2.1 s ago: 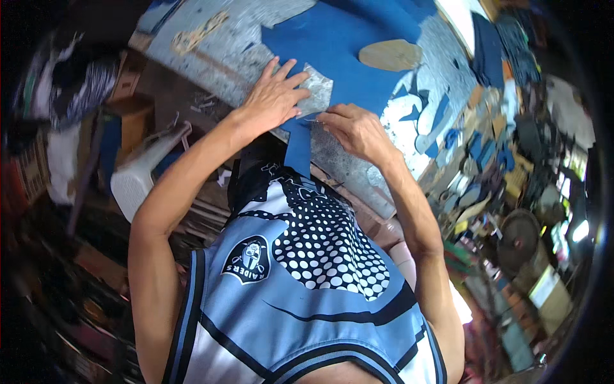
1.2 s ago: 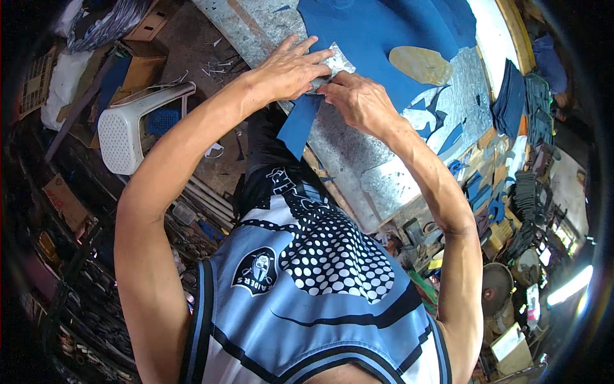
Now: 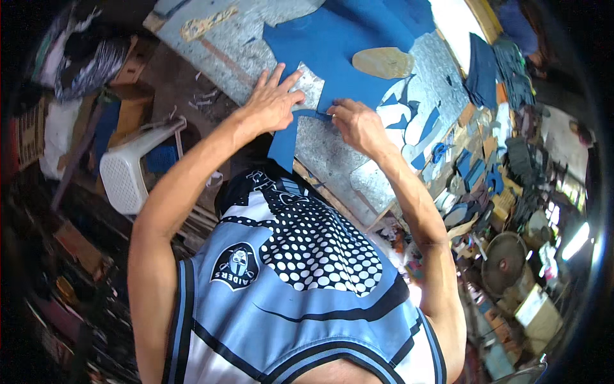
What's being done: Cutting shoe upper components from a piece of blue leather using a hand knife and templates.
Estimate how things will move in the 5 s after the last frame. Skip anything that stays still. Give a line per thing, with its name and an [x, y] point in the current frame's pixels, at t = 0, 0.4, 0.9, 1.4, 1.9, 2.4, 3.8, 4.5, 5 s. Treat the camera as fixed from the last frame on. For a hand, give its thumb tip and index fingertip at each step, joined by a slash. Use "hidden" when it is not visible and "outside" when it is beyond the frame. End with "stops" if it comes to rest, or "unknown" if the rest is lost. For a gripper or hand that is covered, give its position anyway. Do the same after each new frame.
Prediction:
hand knife: [328, 114] [324, 119] [352, 146] [419, 189] [421, 186] [419, 191] [366, 183] stops
angular metal template: [307, 88] [304, 84] [342, 107] [426, 156] [421, 157] [424, 157] [377, 154] stops
left hand: [288, 111]/[298, 98] [298, 106]/[302, 76] [290, 109]/[296, 79] [281, 104]/[288, 76] [273, 96]/[279, 70] [251, 109]/[279, 85] [267, 98]/[258, 89] [263, 94]/[260, 83] [264, 103]/[280, 85]
right hand: [338, 120]/[332, 113] [318, 121]/[323, 105] [357, 126]/[355, 124] [430, 179]/[429, 175] [426, 180]/[426, 175] [425, 184]/[426, 179] [382, 177]/[380, 176] stops

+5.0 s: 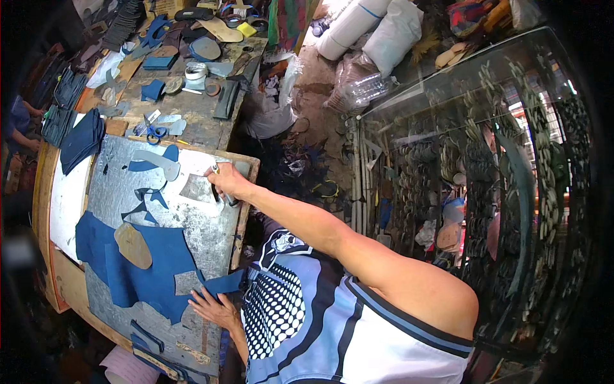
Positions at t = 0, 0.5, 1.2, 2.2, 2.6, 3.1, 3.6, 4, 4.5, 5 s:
hand knife: [223, 184] [222, 186] [223, 186] [236, 183] [189, 105] [181, 83] [192, 214] [201, 205] [211, 196] [220, 202]
large blue leather piece: [126, 262] [126, 262] [126, 262] [126, 262] [126, 262] [126, 262] [135, 271] [145, 292] [160, 295] [154, 298]
angular metal template: [198, 188] [198, 191] [198, 191] [206, 185] [153, 105] [151, 89] stops
right hand: [210, 178]/[209, 178] [210, 179]/[209, 179] [210, 181]/[209, 180] [217, 174]/[215, 174] [167, 95]/[167, 93] [167, 73]/[168, 73] [189, 219]/[186, 212] [188, 214]/[185, 208] [204, 202]/[197, 196] [217, 211]/[207, 205]

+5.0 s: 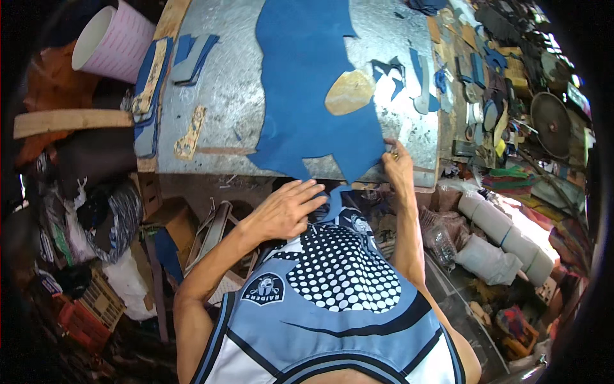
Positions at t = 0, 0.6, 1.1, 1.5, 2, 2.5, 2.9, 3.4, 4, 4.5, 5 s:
hand knife: [394, 158] [369, 139] [370, 130] [369, 126] [370, 128] [373, 131] [379, 148] [387, 156] [385, 157] [381, 162] [377, 169]
large blue leather piece: [307, 86] [324, 74] [314, 64] stops
left hand: [305, 216]/[323, 196] [308, 52]/[306, 36] [277, 21]/[279, 11] [272, 29]/[257, 12] [268, 33]/[257, 13] [277, 31]/[265, 19] [371, 298]/[368, 272] [294, 367]/[339, 319] [338, 376]/[386, 314] [289, 122]/[277, 99] [281, 123]/[266, 101]
right hand: [387, 156]/[386, 141] [368, 150]/[369, 135] [364, 140]/[366, 126] [363, 137]/[364, 123] [364, 141]/[366, 124] [366, 142]/[367, 130] [374, 148]/[373, 138] [383, 152]/[379, 144] [381, 154]/[377, 145] [377, 158]/[372, 149] [372, 164]/[364, 157]

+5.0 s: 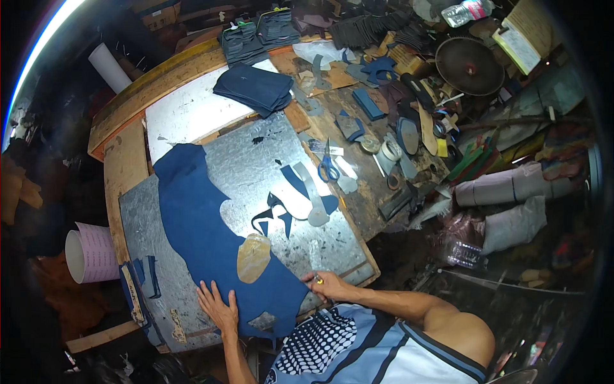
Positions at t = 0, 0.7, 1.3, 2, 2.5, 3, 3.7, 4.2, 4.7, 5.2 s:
hand knife: [319, 285] [320, 291] [320, 289] [332, 278] [339, 276] [339, 276] [344, 194] [348, 191] [344, 219] [246, 279]
grey curved strip template with round end: [312, 193] [312, 193] [312, 193] [312, 193] [312, 193] [312, 193] [312, 193] [314, 181] [303, 189] [210, 278]
left hand: [229, 292]/[211, 282] [231, 299]/[212, 289] [233, 299]/[213, 289] [239, 287]/[219, 276] [214, 258]/[201, 241] [267, 307]/[254, 286] [254, 324]/[242, 311] [241, 302]/[227, 290] [215, 308]/[213, 298] [228, 321]/[221, 308]
right hand: [310, 286]/[303, 282] [307, 294]/[303, 292] [308, 293]/[304, 291] [317, 273]/[316, 270] [322, 263]/[323, 260] [323, 262]/[324, 260] [325, 201]/[345, 186] [330, 197]/[348, 180] [326, 205]/[327, 200] [242, 286]/[240, 277]

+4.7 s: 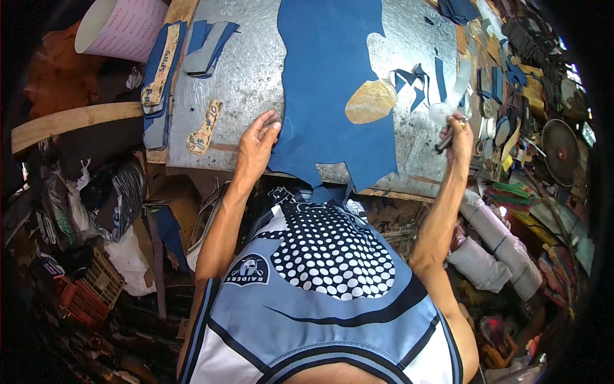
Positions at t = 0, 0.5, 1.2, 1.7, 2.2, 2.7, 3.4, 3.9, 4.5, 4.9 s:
hand knife: [449, 137] [335, 116] [336, 117] [391, 142] [399, 172] [389, 192] [436, 146] [451, 108] [440, 122] [431, 132]
tan oval template: [370, 102] [370, 102] [370, 102] [370, 102] [370, 102] [370, 102] [370, 102] [370, 102] [364, 104] [414, 84]
grey curved strip template with round end: [458, 91] [309, 89] [308, 92] [377, 84] [400, 120] [395, 143] [454, 107] [451, 86] [439, 95] [439, 95]
left hand: [277, 126]/[274, 115] [276, 151]/[275, 132] [252, 148]/[246, 134] [268, 142]/[264, 129] [277, 142]/[272, 130] [276, 142]/[270, 141] [272, 151]/[258, 154] [274, 144]/[269, 141] [265, 147]/[263, 139] [277, 148]/[273, 137]
right hand: [447, 115]/[447, 112] [328, 120]/[326, 110] [329, 119]/[332, 102] [386, 120]/[384, 112] [397, 155]/[397, 148] [389, 175]/[389, 169] [440, 127]/[440, 122] [442, 107]/[446, 97] [375, 113]/[379, 76] [429, 107]/[429, 104]

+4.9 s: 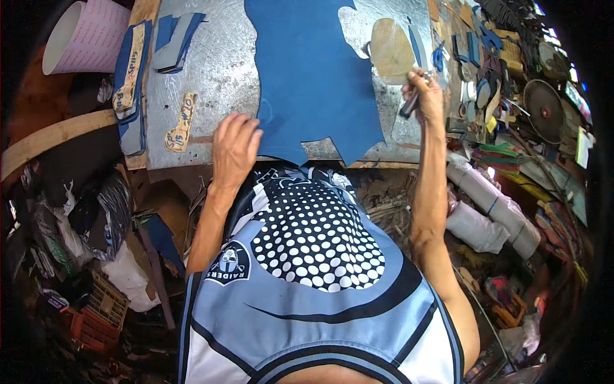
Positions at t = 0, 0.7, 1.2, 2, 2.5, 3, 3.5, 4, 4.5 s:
hand knife: [413, 98] [348, 135] [344, 136] [346, 133] [378, 130] [437, 93] [294, 69] [315, 84] [344, 127]
tan oval template: [391, 51] [313, 99] [307, 100] [312, 96] [364, 78] [402, 59] [317, 100] [302, 99] [305, 97]
left hand: [258, 132]/[253, 121] [274, 126]/[270, 107] [285, 128]/[276, 93] [287, 113]/[284, 78] [299, 128]/[289, 83] [355, 181]/[359, 143] [287, 137]/[282, 126] [290, 127]/[280, 109] [286, 125]/[281, 100]
right hand: [409, 73]/[408, 71] [334, 118]/[332, 115] [330, 118]/[330, 114] [338, 112]/[337, 106] [381, 102]/[382, 96] [434, 69]/[430, 63] [305, 73]/[296, 67] [309, 73]/[304, 60] [327, 109]/[323, 101]

